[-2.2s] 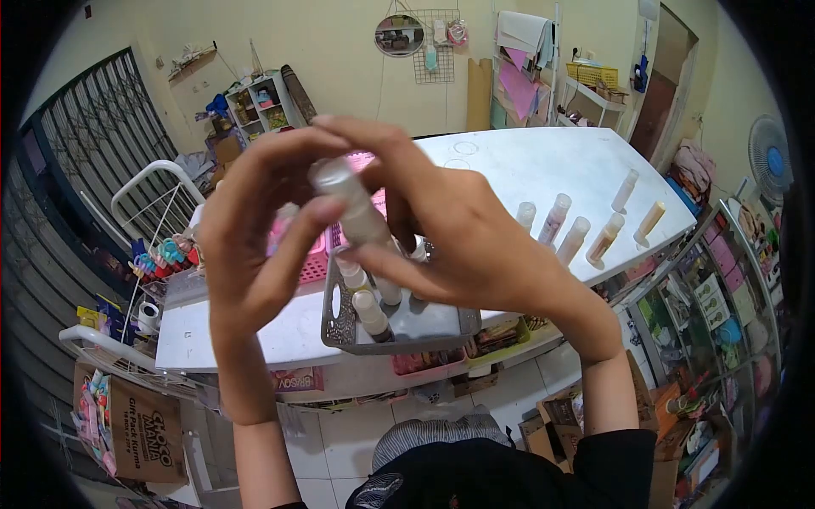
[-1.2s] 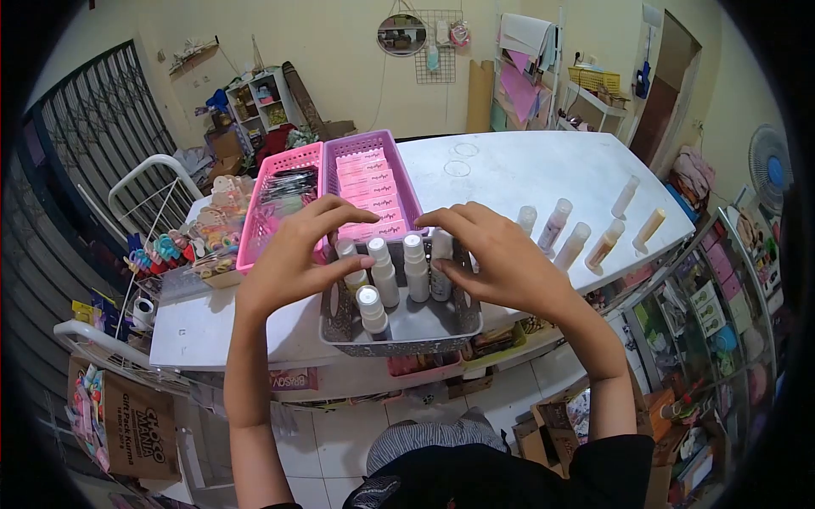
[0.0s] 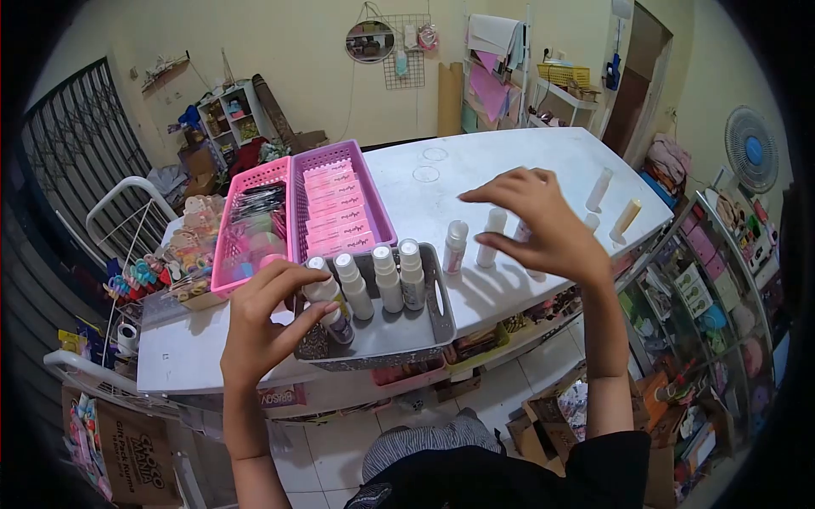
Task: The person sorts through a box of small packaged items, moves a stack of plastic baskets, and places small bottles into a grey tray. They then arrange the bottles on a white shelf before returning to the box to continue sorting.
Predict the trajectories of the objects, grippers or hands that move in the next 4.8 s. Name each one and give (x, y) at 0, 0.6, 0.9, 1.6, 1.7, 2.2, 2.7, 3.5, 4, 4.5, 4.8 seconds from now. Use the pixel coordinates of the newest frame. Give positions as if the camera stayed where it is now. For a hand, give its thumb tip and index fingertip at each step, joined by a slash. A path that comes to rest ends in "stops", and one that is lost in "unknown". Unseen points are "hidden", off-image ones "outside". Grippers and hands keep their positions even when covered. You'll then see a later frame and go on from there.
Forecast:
small spray bottle with dark label: (334, 313) (328, 312) (326, 310) (327, 311) (321, 301) stops
small clear-capped spray bottle: (455, 247) (407, 304) (357, 319) (353, 314) (353, 314) (358, 308) (353, 304) (359, 306) (358, 304) (357, 301) (350, 302)
small clear-capped spray bottle: (492, 238) (492, 238) (492, 238) (489, 239) (489, 239) (396, 308) (381, 302) stops
small lilac spray bottle: (523, 232) (523, 232) (523, 232) (523, 232) (523, 232) (523, 232) (523, 232) (524, 204) (419, 299) (412, 293) (412, 293)
left hand: (329, 305)/(320, 277) (324, 311)/(314, 279) (324, 311)/(314, 280) (326, 315)/(312, 275) (335, 324)/(319, 278) (343, 326)/(347, 289) (343, 318)/(343, 290) (343, 315)/(341, 285) (347, 318)/(347, 289) (346, 324)/(348, 284) (343, 316)/(342, 286)
right hand: (486, 235)/(473, 201) (436, 305)/(411, 263) (379, 315)/(364, 296) (507, 236)/(494, 209) (505, 234)/(493, 212) (442, 317)/(411, 289) (415, 312)/(388, 285) (543, 207)/(550, 171) (428, 310)/(418, 281) (547, 245)/(543, 217) (566, 238)/(563, 213)

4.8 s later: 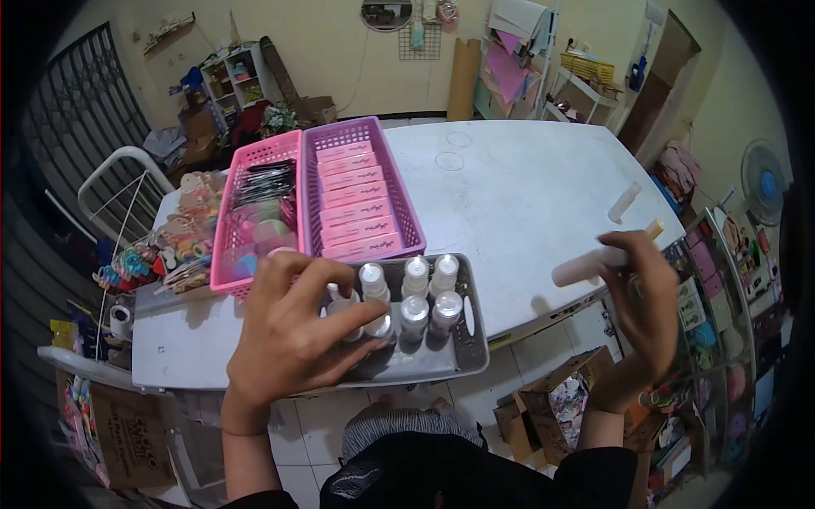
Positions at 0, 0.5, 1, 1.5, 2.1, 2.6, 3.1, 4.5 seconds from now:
small spray bottle with dark label: (346, 322) (346, 322) (346, 322) (346, 322) (346, 322) (346, 322) (346, 322) (341, 338)
small pale pink spray bottle: (588, 266) (363, 367) (344, 366) (349, 362) (349, 362) (349, 362) (349, 362) (343, 368)
small tan spray bottle: (610, 256) (610, 256) (610, 256) (608, 259) (384, 355) (385, 358) (385, 358) (381, 366)
small frosted spray bottle: (624, 201) (624, 201) (624, 201) (624, 201) (624, 201) (624, 201) (621, 204) (427, 355)
left hand: (368, 335)/(369, 306) (361, 327)/(377, 310) (362, 335)/(375, 307) (361, 336)/(379, 301) (366, 340)/(367, 305) (374, 354)/(367, 310) (327, 393)/(327, 309) (371, 383)/(302, 325)
right hand: (606, 269)/(609, 243) (387, 379)/(364, 352) (386, 392)/(365, 361) (621, 254)/(628, 237) (398, 371)/(388, 338) (487, 357)/(493, 304) (628, 191)/(638, 178) (450, 374)/(442, 343)

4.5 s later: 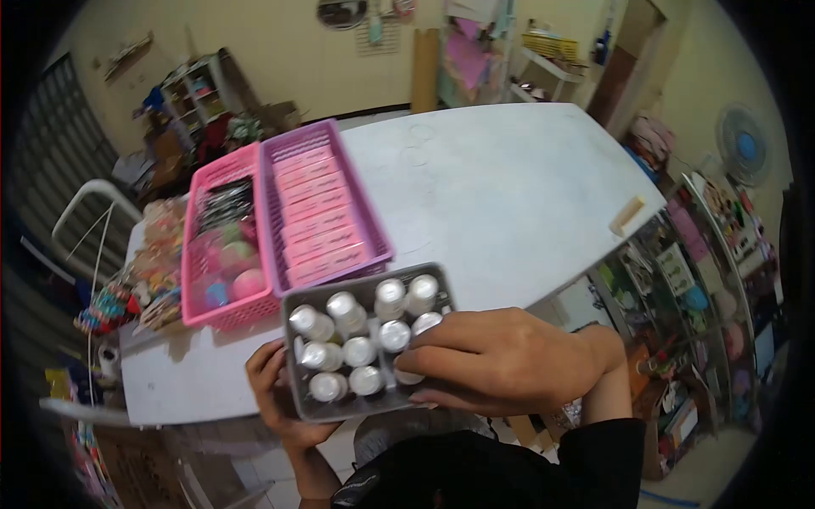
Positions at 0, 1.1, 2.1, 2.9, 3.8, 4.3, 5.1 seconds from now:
grey plastic basket: (369, 344) (376, 343) (373, 345) (428, 322) (454, 213) (408, 163) (390, 157)
small white spray bottle: (422, 293) (415, 291) (424, 293) (453, 255) (413, 157) (371, 116) hidden
small white spray bottle: (311, 323) (306, 320) (313, 321) (365, 315) hidden hidden hidden
small white spray bottle: (346, 313) (340, 308) (348, 308) (392, 293) hidden hidden hidden
small white spray bottle: (390, 299) (383, 295) (393, 295) (424, 265) (413, 174) hidden hidden
small spray bottle with dark label: (321, 356) (316, 353) (325, 353) (387, 342) hidden hidden hidden
small clear-capped spray bottle: (359, 352) (355, 349) (360, 351) (417, 326) hidden hidden hidden
small clear-capped spray bottle: (395, 336) (387, 333) (396, 334) (441, 297) hidden hidden hidden
small lilac spray bottle: (427, 324) (423, 328) (429, 329) (468, 283) hidden hidden hidden
small pale pink spray bottle: (327, 387) (322, 384) (332, 385) (404, 370) hidden hidden hidden
small tan spray bottle: (365, 380) (361, 378) (367, 379) (433, 351) hidden hidden hidden
small frosted spray bottle: (409, 369) (405, 369) (407, 373) (465, 330) hidden hidden hidden
small cream yellow bottle: (627, 214) (521, 319) (439, 366) (487, 308) hidden hidden hidden
left hand: (358, 401)/(278, 352) (356, 397)/(285, 356) (360, 399)/(292, 357) (428, 396)/(367, 365) (509, 310)/(483, 242) (462, 225)/(431, 168) (468, 219)/(434, 159)
right hand: (433, 391)/(420, 361) (535, 338)/(496, 270) (474, 388)/(449, 347) (509, 316)/(497, 305) (466, 145)/(461, 153) (407, 106)/(406, 108) (418, 84)/(423, 87)

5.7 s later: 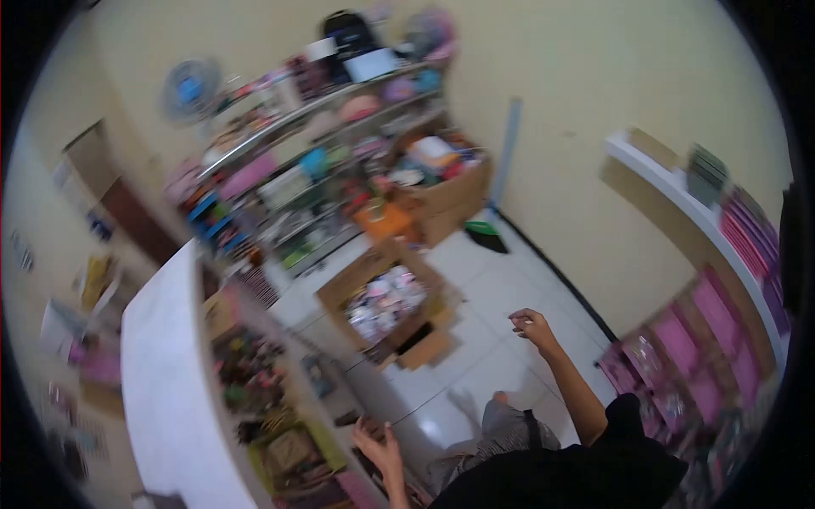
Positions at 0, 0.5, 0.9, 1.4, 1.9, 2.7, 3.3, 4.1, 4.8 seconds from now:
green plastic basket: (708, 168) (708, 168) (708, 168) (711, 166) (640, 171) (468, 352) (322, 507) outside outside
left hand: (389, 424)/(365, 418) (614, 276)/(600, 258) (689, 195)/(678, 164) (699, 182)/(693, 144) (612, 172)/(602, 174) (467, 391)/(459, 384) (376, 506)/outside outside outside
right hand: (512, 319)/(509, 318) (683, 265)/(684, 260) (715, 177)/(723, 173) (714, 178)/(721, 178) (668, 175)/(667, 161) (497, 321)/(487, 317) (339, 447)/(329, 454) outside (294, 445)/(264, 432)

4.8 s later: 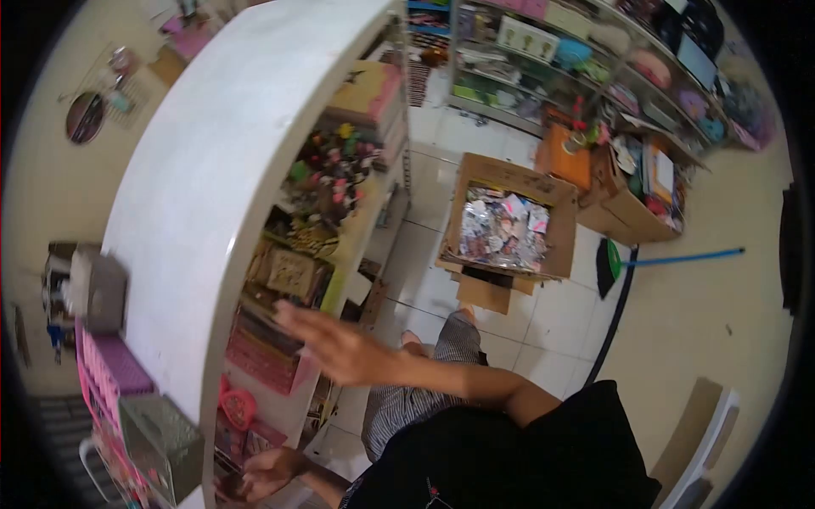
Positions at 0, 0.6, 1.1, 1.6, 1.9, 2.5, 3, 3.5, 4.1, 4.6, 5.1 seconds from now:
clear pinkish perfume bottle: hidden hidden hidden hidden (528, 228) (475, 228) (479, 224) (433, 191) (117, 281) (133, 267) (150, 257)
perfume bottle with mint label: hidden hidden (472, 193) (472, 193) (472, 193) (478, 192) (484, 190) (515, 156) (154, 168) (153, 201) (168, 193)
left hand: (239, 476)/(210, 478) (480, 226)/(474, 219) (509, 216)/(510, 212) (521, 257)/(520, 246) (525, 243)/(523, 223) (483, 238)/(471, 234) (490, 233)/(478, 228) (456, 203)/(430, 189) (153, 264)/(126, 282) (164, 255)/(143, 271) (162, 362)/(131, 342)
right hand: (306, 354)/(284, 321) (538, 266)/(538, 255) (545, 247)/(544, 238) (536, 249)/(540, 245) (525, 227)/(527, 226) (467, 195)/(470, 194) (483, 192)/(485, 196) (521, 159)/(511, 144) (148, 185)/(146, 125) (155, 222)/(125, 168) (468, 100)/(440, 74)

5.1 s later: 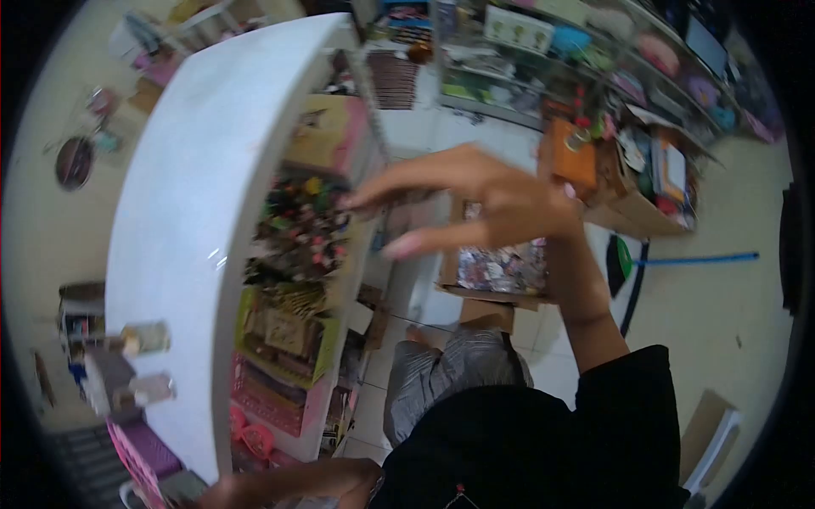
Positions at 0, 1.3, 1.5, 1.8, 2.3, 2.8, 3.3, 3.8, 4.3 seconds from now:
yellow perfume bottle: hidden (526, 290) (531, 285) (550, 273) (559, 287) (560, 292) (567, 282) (559, 213) (162, 345)
clear pink perfume bottle: hidden hidden hidden hidden hidden hidden (531, 265) (457, 265) (175, 452)
left hand: (186, 476)/(158, 461) (514, 285)/(513, 282) (501, 281)/(501, 276) (503, 288)/(506, 279) (503, 289)/(504, 277) (501, 292)/(507, 275) (532, 274)/(528, 256) (474, 278)/(433, 258) (191, 448)/(163, 450)
right hand: (403, 250)/(366, 201) (525, 295)/(530, 288) (527, 293)/(533, 291) (546, 281)/(554, 281) (556, 291)/(556, 294) (557, 295)/(557, 296) (564, 285)/(565, 287) (561, 230)/(563, 204) (166, 366)/(145, 317)

